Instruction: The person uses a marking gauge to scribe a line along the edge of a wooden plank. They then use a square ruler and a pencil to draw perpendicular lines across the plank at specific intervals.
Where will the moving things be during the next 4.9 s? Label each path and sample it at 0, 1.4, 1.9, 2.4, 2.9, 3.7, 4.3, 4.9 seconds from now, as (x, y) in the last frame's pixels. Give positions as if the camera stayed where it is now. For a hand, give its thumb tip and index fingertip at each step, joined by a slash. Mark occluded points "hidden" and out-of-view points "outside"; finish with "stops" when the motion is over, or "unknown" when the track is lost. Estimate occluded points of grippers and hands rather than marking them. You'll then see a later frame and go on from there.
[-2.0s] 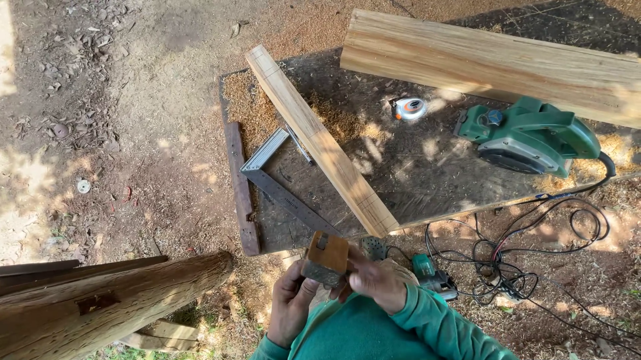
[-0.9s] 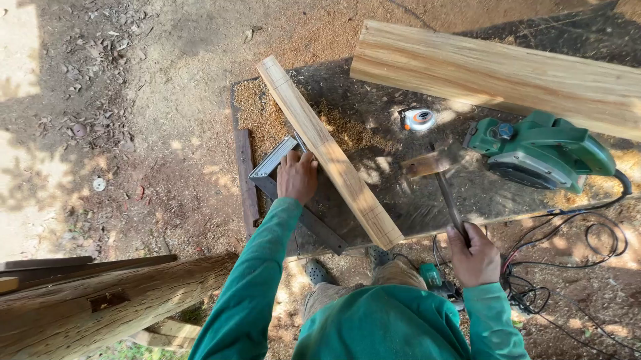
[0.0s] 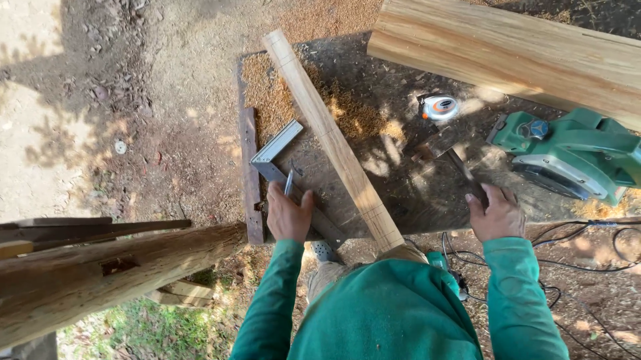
wooden marking gauge: (453, 158) (411, 166) stops
metal try square: (286, 188) (369, 266) (394, 209) (392, 206) (394, 203) stops
pen with black end: (289, 183) (308, 238) (244, 308) (289, 273) (294, 266) (296, 265) (280, 258) (302, 241)
left hand: (308, 193)/(277, 184) (347, 254)/(353, 255) (295, 294)/(281, 286) (342, 270)/(346, 266) (346, 264)/(348, 255) (351, 265)/(351, 257) (326, 259)/(331, 239) (347, 245)/(343, 243)
right hand: (473, 198)/(482, 188) (398, 259)/(413, 264) (416, 213)/(429, 204) stops

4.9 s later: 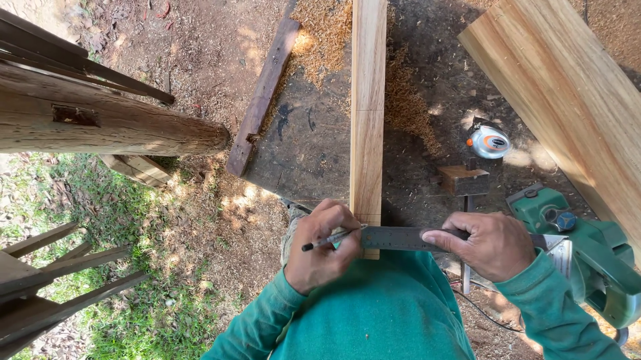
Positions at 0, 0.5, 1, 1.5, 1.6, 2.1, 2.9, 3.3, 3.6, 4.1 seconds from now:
metal try square: (441, 239) (440, 241) (440, 242) (439, 241) (438, 242) (439, 255) stops
pen with black end: (334, 238) (338, 241) (339, 241) (338, 241) (331, 239) (317, 253) (322, 256) (334, 264) stops
left hand: (355, 239)/(354, 236) (358, 244)/(358, 238) (359, 244)/(361, 237) (360, 242)/(359, 237) (358, 237)/(357, 236) (345, 248)/(343, 241) (347, 253)/(347, 246) (356, 263)/(359, 256) stops
right hand: (430, 239)/(449, 240) (430, 240)/(447, 240) (429, 240)/(448, 241) (429, 239)/(446, 241) (429, 242)/(446, 243) (430, 255)/(448, 256) stops

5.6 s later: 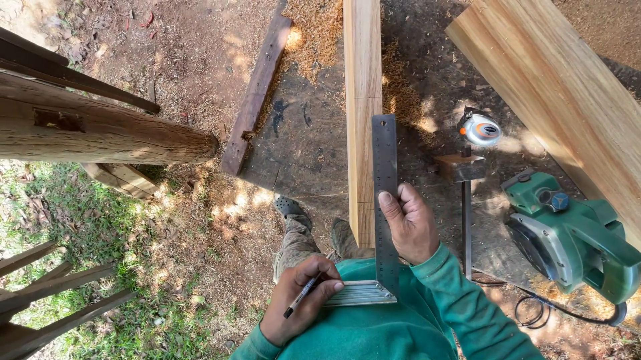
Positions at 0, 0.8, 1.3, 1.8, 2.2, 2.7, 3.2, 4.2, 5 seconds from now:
pen with black end: (302, 295) (304, 289) (352, 251) (342, 244) (348, 249) (363, 247) (365, 247) (330, 272) (321, 270)
left hand: (341, 285)/(337, 285) (339, 278)/(336, 278) (362, 254)/(370, 233) (352, 244)/(356, 227) (356, 249)/(362, 234) (369, 251)/(378, 237) (371, 252)/(380, 232) (352, 272)/(345, 271) (351, 276)/(330, 283)

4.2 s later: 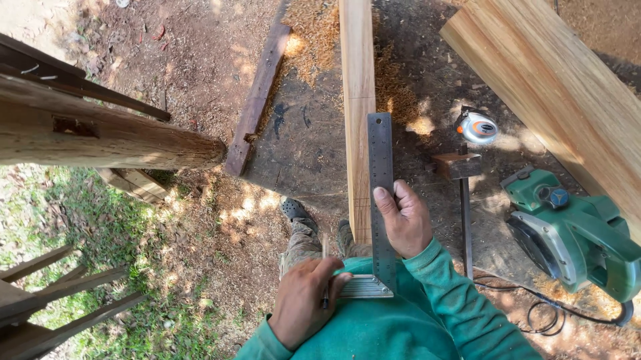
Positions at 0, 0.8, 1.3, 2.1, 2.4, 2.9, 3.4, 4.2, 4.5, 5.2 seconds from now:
pen with black end: (325, 274) (317, 272) (338, 252) (356, 256) (350, 247) (347, 249) (351, 243) (348, 259) (342, 250) (327, 268)
left hand: (348, 274)/(341, 273) (347, 278)/(326, 285) (349, 252)/(349, 242) (360, 270)/(362, 261) (356, 251)/(360, 240) (357, 249)/(359, 245) (358, 245)/(364, 234) (353, 260)/(360, 257) (352, 247)/(354, 248) (351, 272)/(338, 265)

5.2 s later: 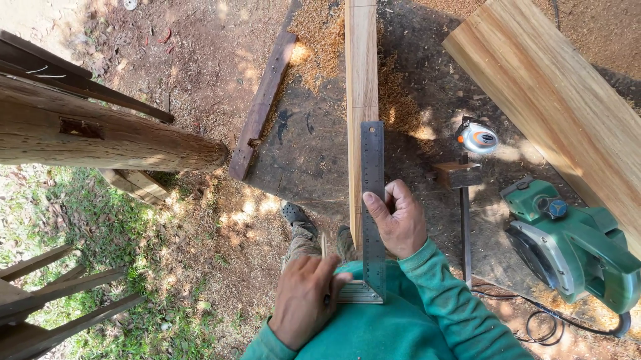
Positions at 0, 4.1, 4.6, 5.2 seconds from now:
metal try square: (374, 239) (245, 228) stops
narrow wooden plank: (363, 113) (385, 113) stops
left hand: (349, 274)/(336, 268) (246, 232)/(240, 244) (247, 232)/(237, 247) (247, 235)/(238, 251)
right hand: (367, 198)/(385, 208) (397, 227)/(401, 219) (398, 225)/(402, 215) (398, 225)/(402, 213)

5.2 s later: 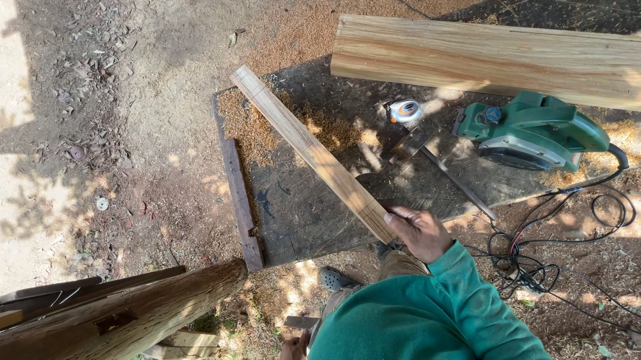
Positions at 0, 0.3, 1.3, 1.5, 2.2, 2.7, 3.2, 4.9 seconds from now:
narrow wooden plank: (317, 155) (316, 155) (308, 154) (309, 152) (308, 153) (305, 153) (304, 152) (324, 159)
left hand: (307, 328)/(311, 348) (307, 329)/(312, 348) (315, 330)/(323, 344) (316, 329)/(323, 343) (318, 332)/(324, 347) (317, 332)/(325, 345) (314, 331)/(321, 343) unknown
right hand: (390, 221)/(390, 210) (377, 217)/(377, 213) (367, 214)/(369, 189) (368, 212)/(377, 183) (367, 211)/(373, 183) (366, 211)/(363, 200) (366, 212)/(369, 183) (362, 199)/(374, 177)

